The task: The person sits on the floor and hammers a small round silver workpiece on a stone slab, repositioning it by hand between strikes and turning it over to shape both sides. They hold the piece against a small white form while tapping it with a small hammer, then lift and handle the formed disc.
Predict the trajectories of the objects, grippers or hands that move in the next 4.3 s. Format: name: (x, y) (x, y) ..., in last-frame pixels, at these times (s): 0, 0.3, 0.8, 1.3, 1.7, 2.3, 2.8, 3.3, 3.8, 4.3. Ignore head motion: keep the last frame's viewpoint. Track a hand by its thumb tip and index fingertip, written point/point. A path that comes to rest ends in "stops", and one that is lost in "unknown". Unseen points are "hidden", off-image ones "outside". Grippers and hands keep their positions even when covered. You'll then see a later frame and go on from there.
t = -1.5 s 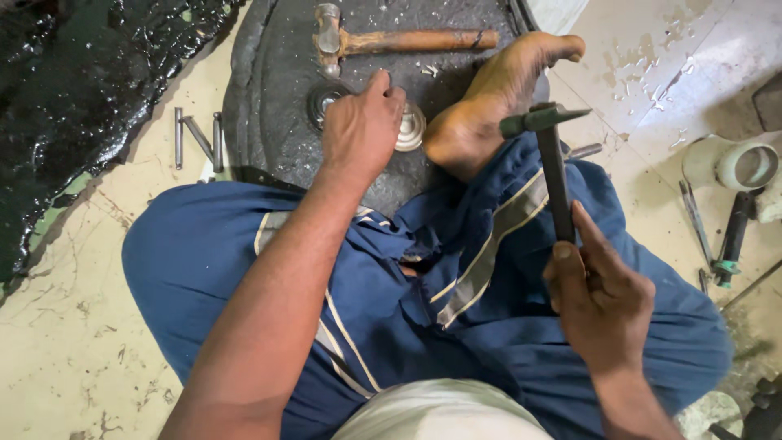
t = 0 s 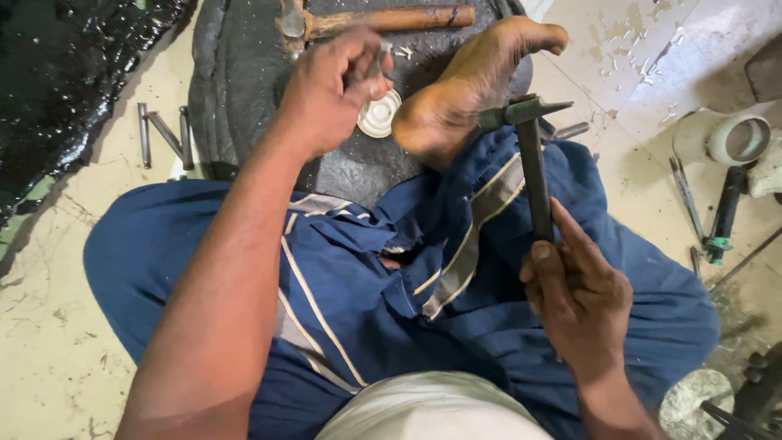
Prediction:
small dark-handled pointed hammer: (534, 171) (521, 161) (543, 104) (465, 97) (467, 91) (424, 102) (457, 74) (511, 62) (476, 45) (429, 67)
short steel punch: (380, 64) (377, 95) (381, 98) (379, 95) (379, 90) (375, 92) (374, 89) (377, 85) (374, 88) (366, 86)
left hand: (380, 82)/(380, 64) (386, 102)/(387, 90) (376, 102)/(382, 91) (375, 100)/(381, 87) (380, 99)/(378, 87) (381, 96)/(379, 89) (382, 97)/(379, 84) (379, 96)/(381, 92) (379, 99)/(376, 92) (380, 91)/(375, 89)
right hand: (541, 245)/(549, 203) (529, 239)/(538, 194) (520, 190)/(531, 153) (489, 175)/(495, 133) (494, 167)/(505, 127) (475, 171)/(466, 142) (491, 156)/(501, 105) (508, 147)/(511, 106) (495, 130)/(490, 79) (490, 143)/(480, 97)

